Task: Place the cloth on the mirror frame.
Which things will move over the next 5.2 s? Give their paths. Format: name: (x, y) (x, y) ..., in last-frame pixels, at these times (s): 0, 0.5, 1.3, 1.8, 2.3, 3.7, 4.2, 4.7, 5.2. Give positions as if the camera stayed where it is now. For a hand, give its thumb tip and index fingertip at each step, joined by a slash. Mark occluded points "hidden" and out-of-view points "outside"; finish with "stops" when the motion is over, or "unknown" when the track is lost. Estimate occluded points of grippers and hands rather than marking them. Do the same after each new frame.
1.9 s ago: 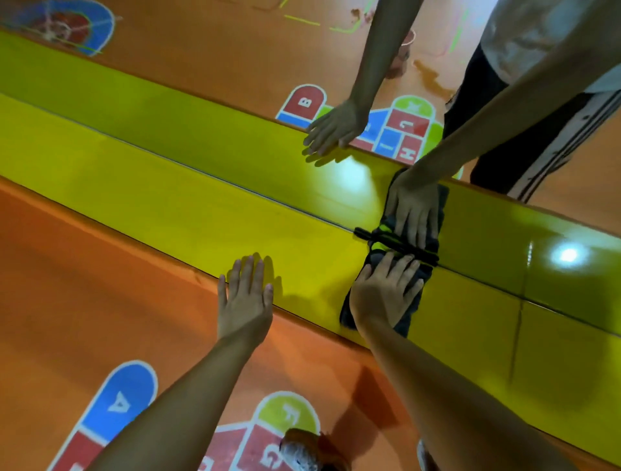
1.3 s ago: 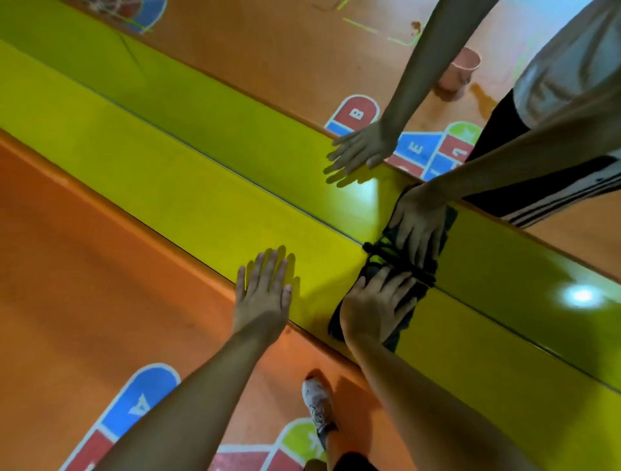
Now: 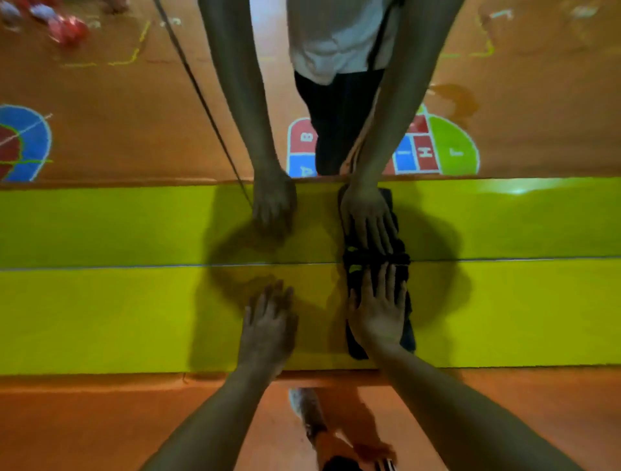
dark gray cloth with yellow-green stripe: (379, 309) (371, 311) (167, 313) (92, 312) outside outside outside outside outside
left hand: (292, 317)/(288, 296) (281, 300)/(287, 279) (87, 295)/(110, 273) (28, 301)/(53, 284) outside outside outside outside outside
right hand: (357, 291)/(374, 269) (348, 290)/(363, 273) (149, 285)/(177, 267) (75, 294)/(103, 277) outside outside outside outside outside

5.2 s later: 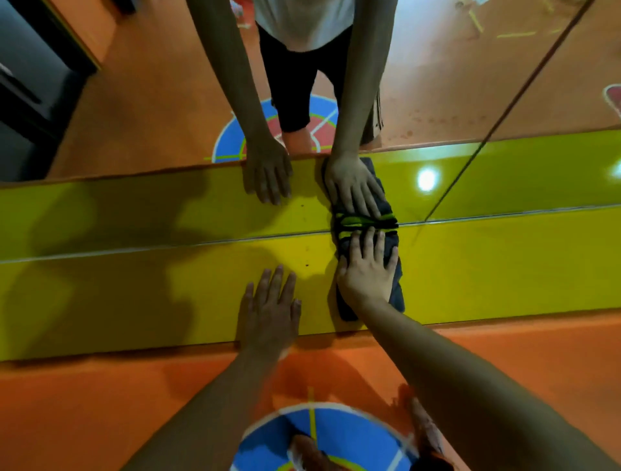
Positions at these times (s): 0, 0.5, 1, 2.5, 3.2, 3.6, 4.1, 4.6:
dark gray cloth with yellow-green stripe: (370, 274) (346, 275) (272, 282) (47, 301) outside outside outside outside
left hand: (295, 300)/(289, 277) (248, 291)/(245, 271) (176, 288)/(177, 268) outside outside outside outside outside
right hand: (344, 255)/(359, 231) (323, 259)/(340, 236) (250, 267)/(272, 244) (24, 287)/(64, 263) outside outside outside outside

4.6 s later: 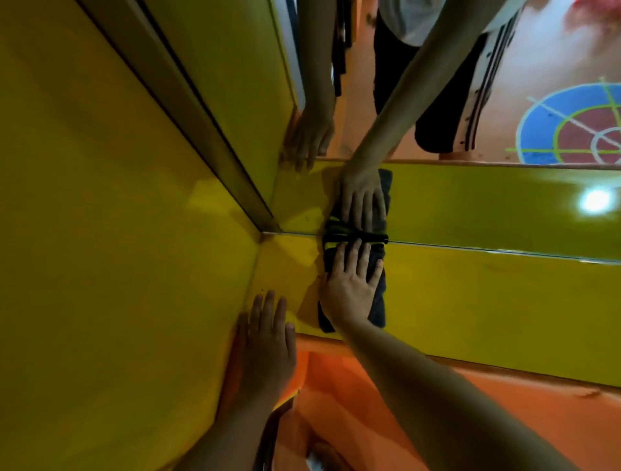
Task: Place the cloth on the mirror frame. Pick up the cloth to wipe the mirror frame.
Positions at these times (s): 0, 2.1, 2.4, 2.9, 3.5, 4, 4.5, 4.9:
dark gray cloth with yellow-green stripe: (353, 285) (294, 337) (233, 275) hidden hidden hidden hidden hidden
left hand: (288, 323)/(282, 302) (243, 305)/(240, 272) (91, 208)/(103, 201) unknown
right hand: (329, 270)/(348, 243) (302, 297)/(307, 229) (292, 177)/(269, 82) unknown

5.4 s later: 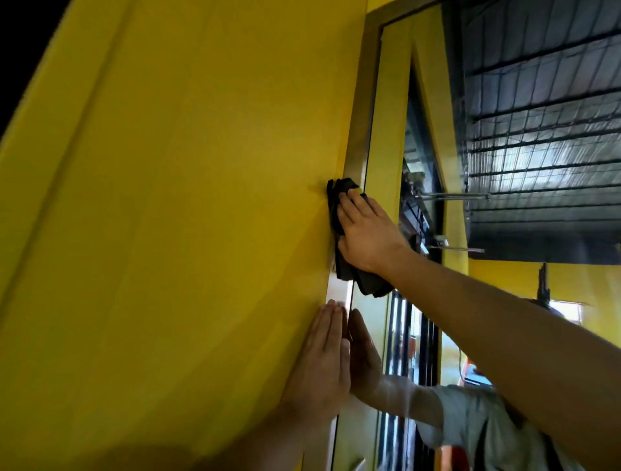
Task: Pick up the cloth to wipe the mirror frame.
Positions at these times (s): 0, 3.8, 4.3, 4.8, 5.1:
dark gray cloth with yellow-green stripe: (358, 238) hidden outside outside outside

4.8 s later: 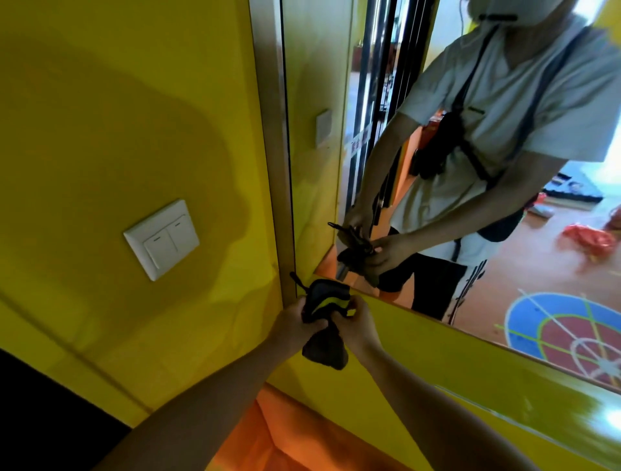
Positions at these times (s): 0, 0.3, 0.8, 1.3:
dark gray cloth with yellow-green stripe: (326, 323) (314, 330) (305, 366) (303, 365)
left hand: (320, 318)/(315, 306) (311, 310)/(309, 299) (294, 353)/(292, 335) (292, 361)/(291, 346)
right hand: (334, 311)/(341, 308) (328, 327)/(329, 304) (331, 369)/(332, 362) (323, 365)/(324, 350)

